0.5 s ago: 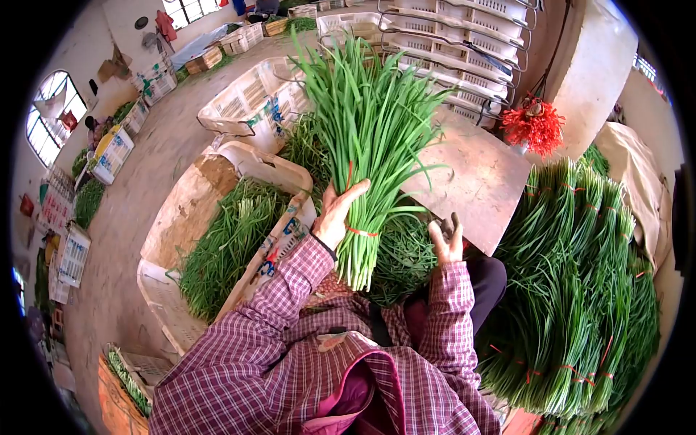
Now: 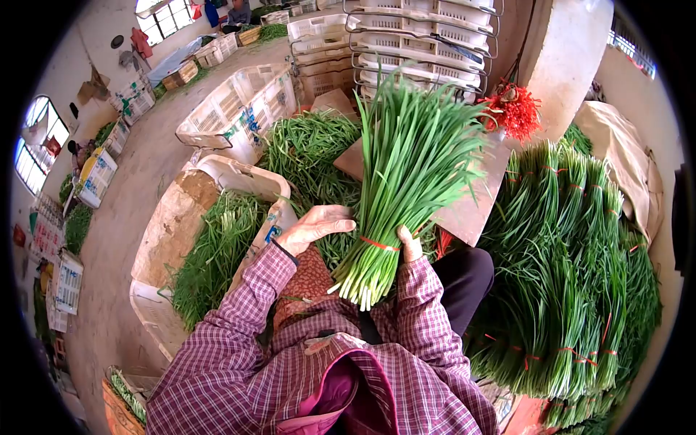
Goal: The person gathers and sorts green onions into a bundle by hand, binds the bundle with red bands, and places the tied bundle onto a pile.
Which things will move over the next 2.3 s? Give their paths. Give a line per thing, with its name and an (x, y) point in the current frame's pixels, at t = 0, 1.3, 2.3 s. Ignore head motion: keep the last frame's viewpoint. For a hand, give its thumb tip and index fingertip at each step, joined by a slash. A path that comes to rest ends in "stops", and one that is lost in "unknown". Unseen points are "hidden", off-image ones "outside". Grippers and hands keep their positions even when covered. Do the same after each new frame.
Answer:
green onion bundle tied with red bands: (400, 179) (350, 131) (601, 321)
left hand: (352, 224)/(358, 215) (343, 177)/(349, 166) (461, 173)/(471, 176)
right hand: (398, 227)/(388, 212) (364, 242)/(420, 188) (588, 368)/(616, 347)

